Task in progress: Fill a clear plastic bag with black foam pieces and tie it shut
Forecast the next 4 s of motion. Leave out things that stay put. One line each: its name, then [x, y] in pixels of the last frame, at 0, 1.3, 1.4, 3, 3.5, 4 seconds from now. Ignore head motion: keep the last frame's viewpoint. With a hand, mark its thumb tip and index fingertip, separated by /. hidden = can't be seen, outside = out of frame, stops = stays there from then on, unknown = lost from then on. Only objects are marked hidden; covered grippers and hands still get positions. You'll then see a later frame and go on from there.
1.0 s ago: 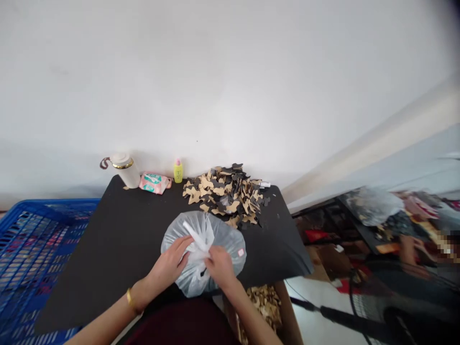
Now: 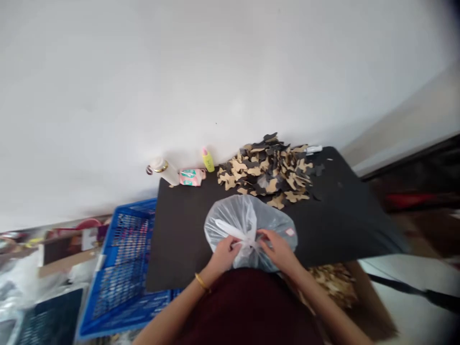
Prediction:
clear plastic bag of black foam pieces: [249, 231] [249, 229] [250, 230] [253, 236] [256, 241] [251, 243]
left hand: [242, 247]/[243, 246] [263, 248]/[271, 239] [256, 247]/[267, 239] [236, 229]/[242, 220] unknown
right hand: [264, 242]/[259, 234] [285, 249]/[283, 235] [281, 251]/[279, 236] [307, 254]/[303, 255] [315, 249]/[311, 236] [287, 262]/[276, 253]

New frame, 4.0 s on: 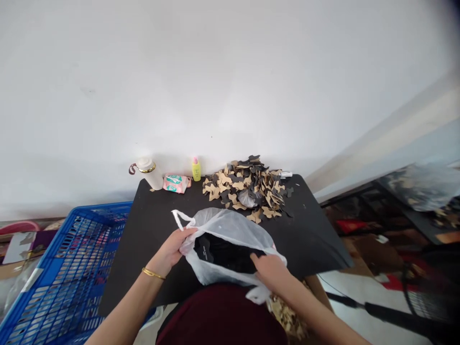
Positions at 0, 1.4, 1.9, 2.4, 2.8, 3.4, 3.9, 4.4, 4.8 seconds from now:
clear plastic bag of black foam pieces: [230, 249] hidden hidden [235, 244] [235, 241] [229, 243] [230, 249] [215, 240] [198, 210]
left hand: [196, 228]/[194, 231] [221, 202]/[219, 199] [229, 202]/[229, 199] [214, 226]/[215, 228] [198, 204]/[197, 200] [205, 264]/[212, 265] [197, 262]/[203, 246] [174, 219]/[178, 220] [155, 195]/[160, 200]

